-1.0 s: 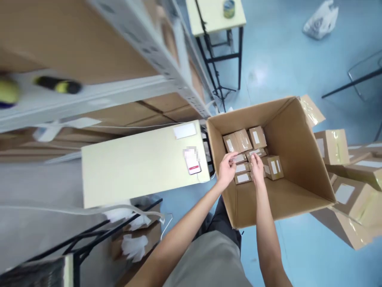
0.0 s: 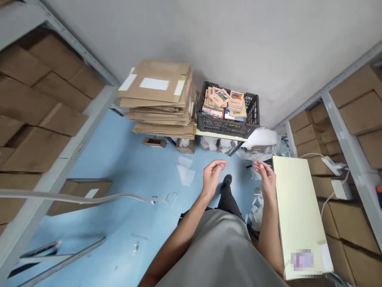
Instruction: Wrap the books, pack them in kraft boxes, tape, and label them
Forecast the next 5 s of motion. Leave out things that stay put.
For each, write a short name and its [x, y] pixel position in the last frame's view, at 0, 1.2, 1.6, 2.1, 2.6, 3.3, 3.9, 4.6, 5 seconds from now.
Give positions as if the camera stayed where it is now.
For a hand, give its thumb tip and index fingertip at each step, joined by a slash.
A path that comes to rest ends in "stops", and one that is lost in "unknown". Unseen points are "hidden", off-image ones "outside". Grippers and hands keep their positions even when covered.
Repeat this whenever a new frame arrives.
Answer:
small stack of orange books with green title panel: [236, 101] [236, 101] [233, 106] [248, 88] [269, 93] [311, 161] [344, 184] [359, 177] [351, 175]
left hand: [224, 164]/[226, 164] [221, 98]/[223, 98] [230, 98]/[233, 97] [232, 98]/[234, 97] [265, 96]/[269, 91] [306, 156]/[299, 158] [335, 176]/[325, 177] [343, 179]/[341, 179] [340, 168]/[328, 173]
right hand: [260, 164]/[257, 162] [243, 114]/[243, 116] [239, 112]/[241, 117] [252, 94]/[253, 98] [273, 101]/[272, 105] [312, 172]/[313, 179] [344, 191]/[337, 193] [357, 182]/[344, 182] [355, 182]/[341, 182]

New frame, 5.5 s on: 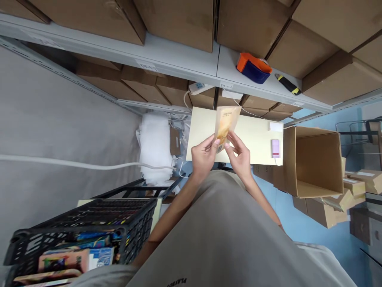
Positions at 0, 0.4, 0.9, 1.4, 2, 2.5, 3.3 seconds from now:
small stack of orange books with green title panel: [226, 127] [234, 130] [229, 134] [234, 127] [227, 133] [231, 131] [228, 139]
left hand: [222, 140]/[222, 134] [222, 142]/[220, 132] [223, 139]/[224, 140] [235, 154]/[231, 134] [222, 137]/[223, 135] [225, 142]/[217, 127] [217, 138]/[215, 136]
right hand: [225, 144]/[228, 131] [240, 134]/[235, 133] [239, 135]/[234, 129] [231, 134]/[230, 133] [234, 134]/[233, 130] [236, 133]/[231, 131] [236, 140]/[234, 137]

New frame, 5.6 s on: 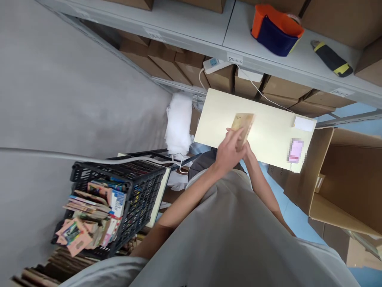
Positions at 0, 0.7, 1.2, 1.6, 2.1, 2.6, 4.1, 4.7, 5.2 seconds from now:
small stack of orange books with green title panel: [242, 129] [220, 111] stops
long white foam wrapping sheet: hidden [213, 116] [213, 116] [213, 116] [213, 116] [205, 114] [199, 111] [232, 129] [237, 132]
left hand: [242, 143]/[245, 129] [212, 120]/[214, 111] [190, 125]/[193, 121] [199, 127]/[201, 124] [210, 125]/[212, 123] [203, 122]/[205, 120] [208, 125]/[208, 115] [233, 136]/[236, 134] [235, 132]/[238, 127]

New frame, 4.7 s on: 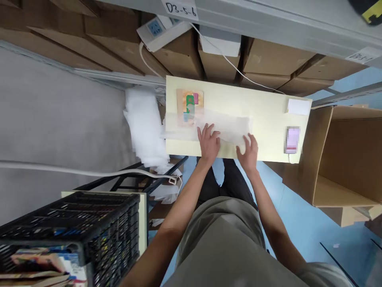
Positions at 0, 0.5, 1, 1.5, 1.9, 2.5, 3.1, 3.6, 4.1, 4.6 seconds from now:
small stack of orange books with green title panel: [190, 107] [190, 107] [190, 107] [190, 107] [190, 107] [190, 107] [190, 107] [190, 101] [173, 109] [192, 127]
long white foam wrapping sheet: [214, 129] [220, 135] [239, 137] [238, 131] [235, 129] [236, 128] [236, 128] [234, 133] [227, 134] [227, 134]
left hand: [217, 137]/[221, 135] [218, 136]/[221, 128] [231, 141]/[224, 132] [223, 133]/[225, 132] [242, 143]/[243, 142] [247, 147]/[250, 147] [178, 109]/[175, 102] [181, 94]/[182, 92] [153, 99]/[157, 94] [178, 124]/[182, 115]
right hand: [238, 145]/[242, 135] [234, 142]/[230, 131] [296, 140]/[294, 137] [303, 139]/[298, 140] [270, 129]/[269, 124] [260, 118]/[259, 114] [194, 124]/[191, 118] [192, 124]/[194, 116] [182, 113]/[191, 105] [197, 130]/[202, 127]

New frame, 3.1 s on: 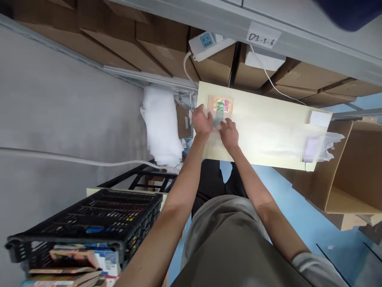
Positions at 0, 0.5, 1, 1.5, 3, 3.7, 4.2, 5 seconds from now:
small stack of orange books with green title panel: [220, 111] [223, 108] [213, 117] [219, 131] [219, 128] [228, 132] [236, 132] [236, 132]
long white foam wrapping sheet: [263, 136] [260, 141] [259, 142] [259, 142] [262, 140] [266, 140] stops
left hand: [209, 114]/[206, 107] [215, 101]/[217, 99] [198, 107]/[199, 102] [207, 128]/[210, 119] [216, 133]/[216, 133] [227, 136]/[224, 131] [231, 135]/[227, 133] [230, 136]/[228, 131]
right hand: [221, 129]/[219, 122] [221, 129]/[222, 121] [223, 121]/[228, 113] [225, 135]/[228, 132] [216, 143]/[214, 143] [216, 151]/[225, 139] [238, 146]/[235, 143] [240, 145]/[242, 140]

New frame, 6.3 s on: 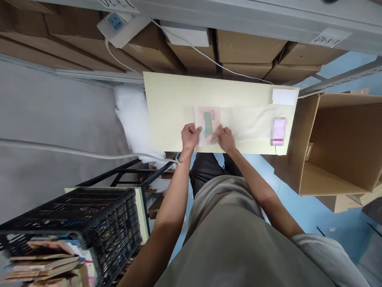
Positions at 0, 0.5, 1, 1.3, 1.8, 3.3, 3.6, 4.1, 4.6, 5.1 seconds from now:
small stack of orange books with green title panel: [207, 125] [209, 120] [218, 124] [212, 126] [211, 121] [179, 105] [163, 100] [163, 104] stops
long white foam wrapping sheet: [233, 125] [232, 124] [231, 125] [226, 126] [224, 122] [182, 105] [165, 99] [165, 104] stops
left hand: [200, 127]/[195, 125] [213, 128]/[209, 123] [214, 124]/[211, 121] [204, 125]/[202, 127] [214, 127]/[209, 123] [171, 115]/[169, 108] [153, 111]/[150, 104] [105, 165]/[107, 158] outside outside
right hand: [218, 135]/[218, 125] [217, 127]/[216, 122] [229, 129]/[228, 126] [222, 133]/[223, 124] [223, 126]/[222, 123] [187, 118]/[190, 113] [172, 113]/[178, 108] [125, 147]/[133, 138] [86, 266]/[97, 248] outside

